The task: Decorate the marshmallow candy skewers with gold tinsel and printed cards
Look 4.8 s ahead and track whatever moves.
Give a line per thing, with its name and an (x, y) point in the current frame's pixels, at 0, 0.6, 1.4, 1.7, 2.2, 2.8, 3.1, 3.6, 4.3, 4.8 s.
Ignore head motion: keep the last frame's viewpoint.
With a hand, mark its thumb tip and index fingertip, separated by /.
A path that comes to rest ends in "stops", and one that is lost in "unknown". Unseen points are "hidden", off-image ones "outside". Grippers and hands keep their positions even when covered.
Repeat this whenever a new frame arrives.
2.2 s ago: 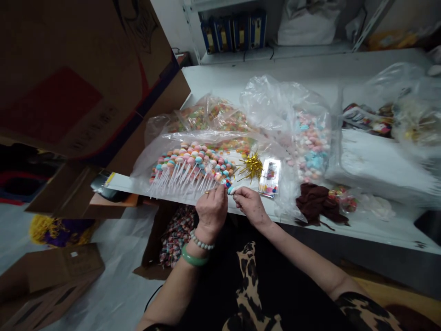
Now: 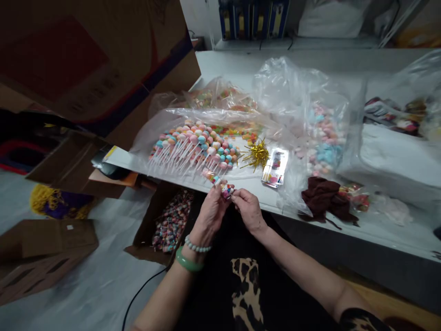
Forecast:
marshmallow candy skewer: (222, 187) (216, 196) (224, 186) (226, 186) (221, 187) (221, 182) (217, 185) (223, 181) (217, 185) (215, 180)
printed clear candy wrapper: (223, 188) (214, 192) (219, 181) (223, 182) (217, 183) (220, 181) (217, 185) (223, 181) (217, 185) (215, 180)
left hand: (219, 182)/(223, 182) (209, 177)/(213, 178) (224, 189)/(215, 182) (228, 193)/(224, 193) (226, 195)/(224, 198) (220, 186)/(223, 190) (221, 185)/(221, 187) (229, 191)/(226, 186) (228, 198)/(232, 202) (222, 193)/(224, 196)
right hand: (230, 198)/(231, 203) (225, 206)/(220, 209) (235, 196)/(231, 196) (236, 198)/(232, 198) (232, 198)/(230, 202) (230, 189)/(235, 194) (227, 194)/(232, 199) (232, 188)/(236, 195) (228, 193)/(234, 198) (227, 195)/(228, 199)

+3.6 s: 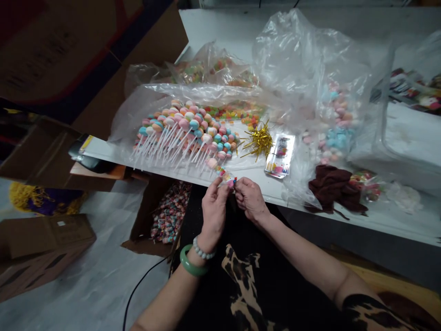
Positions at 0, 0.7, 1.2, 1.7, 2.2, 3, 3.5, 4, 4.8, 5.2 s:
marshmallow candy skewer: (223, 175) (216, 179) (213, 174) (206, 171) (211, 171) (214, 170) (214, 171) (219, 170) (220, 169) (223, 168)
printed clear candy wrapper: (223, 175) (216, 179) (213, 174) (206, 171) (210, 168) (212, 167) (214, 171) (219, 170) (219, 167) (222, 167)
left hand: (231, 186)/(226, 180) (230, 193)/(234, 198) (222, 188)/(225, 191) (214, 185)/(216, 190) (213, 185)/(215, 190) (226, 186)/(228, 183) (214, 187)/(217, 183) (234, 187)/(233, 195) (228, 183)/(216, 177) (224, 186)/(226, 183)
right hand: (234, 182)/(238, 190) (230, 188)/(236, 193) (229, 191)/(229, 195) (225, 188)/(226, 191) (225, 197)/(225, 201) (227, 193)/(231, 195) (232, 194)/(228, 197) (237, 188)/(232, 191) (234, 188)/(234, 195) (233, 189)/(233, 197)

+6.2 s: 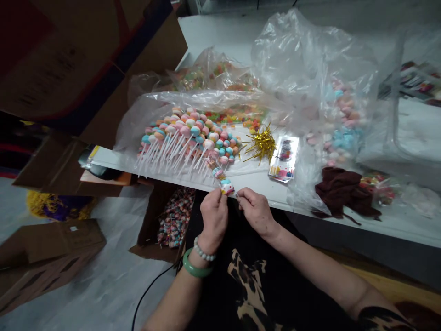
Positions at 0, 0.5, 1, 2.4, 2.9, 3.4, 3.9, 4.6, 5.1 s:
marshmallow candy skewer: (220, 177) (216, 181) (213, 184) (211, 188) (201, 186) (214, 189) (216, 179) (221, 173) (216, 169)
printed clear candy wrapper: (220, 177) (216, 181) (213, 184) (211, 188) (201, 186) (214, 189) (216, 179) (221, 173) (216, 169)
left hand: (227, 193)/(230, 201) (234, 195)/(237, 191) (229, 184)/(238, 181) (221, 180)/(234, 176) (220, 184)/(228, 179) (240, 190)/(240, 180) (235, 184)/(238, 185) (240, 188)/(244, 190) (227, 187)/(230, 194)
right hand: (239, 197)/(235, 202) (241, 194)/(233, 192) (234, 197)/(228, 196) (227, 191)/(228, 192) (242, 185)/(242, 188) (238, 187)/(237, 188) (239, 190)/(243, 192) (231, 190)/(238, 198) (237, 159)/(237, 159)

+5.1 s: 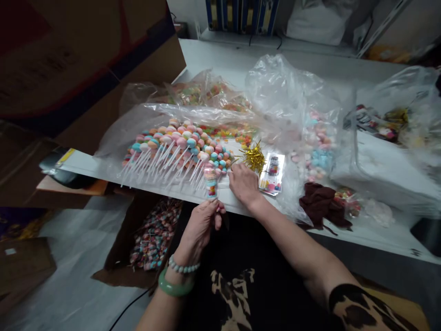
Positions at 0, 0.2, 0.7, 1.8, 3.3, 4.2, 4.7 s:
marshmallow candy skewer: (211, 181) (220, 191) (219, 194) (223, 193) (234, 199) (231, 195) (219, 242)
printed clear candy wrapper: (211, 181) (220, 191) (219, 194) (223, 193) (234, 199) (231, 195) (217, 243)
gold tinsel twist tie: hidden hidden (236, 160) (224, 208) (229, 212) (224, 210) hidden
left hand: (221, 199)/(223, 207) (224, 205)/(227, 211) (222, 208)/(224, 214) (225, 208)/(225, 213) (231, 213)/(228, 227) (223, 214)/(229, 210) (220, 253)/(214, 254)
right hand: (231, 172)/(230, 172) (233, 168)/(232, 168) (241, 167)/(238, 168) (233, 211)/(224, 214) (228, 217)/(226, 211) (222, 209)/(231, 218) (218, 238)/(219, 240)

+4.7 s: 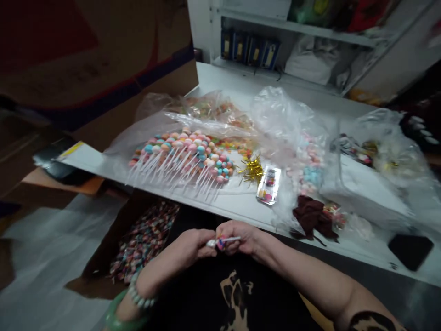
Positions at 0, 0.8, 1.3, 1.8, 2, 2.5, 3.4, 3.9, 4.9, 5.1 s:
printed clear candy wrapper: hidden (274, 182) (288, 180) (203, 201) (196, 203) (208, 194) (200, 187) (195, 190) (205, 192) (203, 195)
marshmallow candy skewer: hidden hidden hidden (219, 166) (214, 162) (227, 169) (227, 191) (218, 201) stops
left hand: (222, 252)/(215, 254) (225, 217)/(226, 216) (259, 216)/(259, 221) (204, 194)/(203, 196) (199, 198)/(196, 200) (208, 191)/(204, 193) (189, 186)/(192, 187) (190, 183)/(188, 186) (208, 192)/(207, 191) (205, 192)/(205, 195)
right hand: (219, 240)/(221, 241) (290, 187)/(284, 187) (298, 185)/(295, 189) (210, 175)/(214, 177) (208, 171)/(212, 170) (231, 190)/(233, 193) (247, 215)/(247, 224) (247, 217)/(242, 224) (235, 214)/(233, 222) (239, 215)/(234, 221)

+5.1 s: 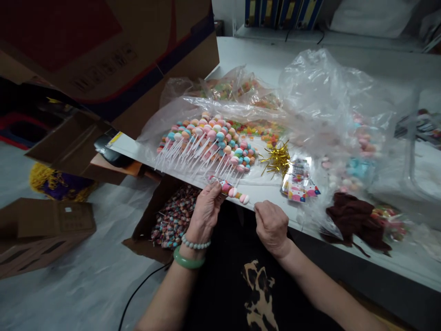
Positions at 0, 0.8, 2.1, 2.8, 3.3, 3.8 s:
printed clear candy wrapper: (220, 185) (227, 185) (231, 177) (228, 184) (235, 181) (232, 177)
marshmallow candy skewer: (233, 192) (231, 190) (235, 182) (233, 189) (239, 184) (240, 185)
left hand: (222, 182)/(222, 185) (230, 186)/(230, 188) (230, 180)/(233, 182) (228, 176)/(232, 180) (250, 188)/(245, 185) (231, 169)/(237, 171)
right hand: (258, 209)/(253, 215) (243, 211)/(247, 213) (248, 201)/(248, 205) (246, 206)/(248, 210) (252, 201)/(254, 206) (253, 203)/(254, 206)

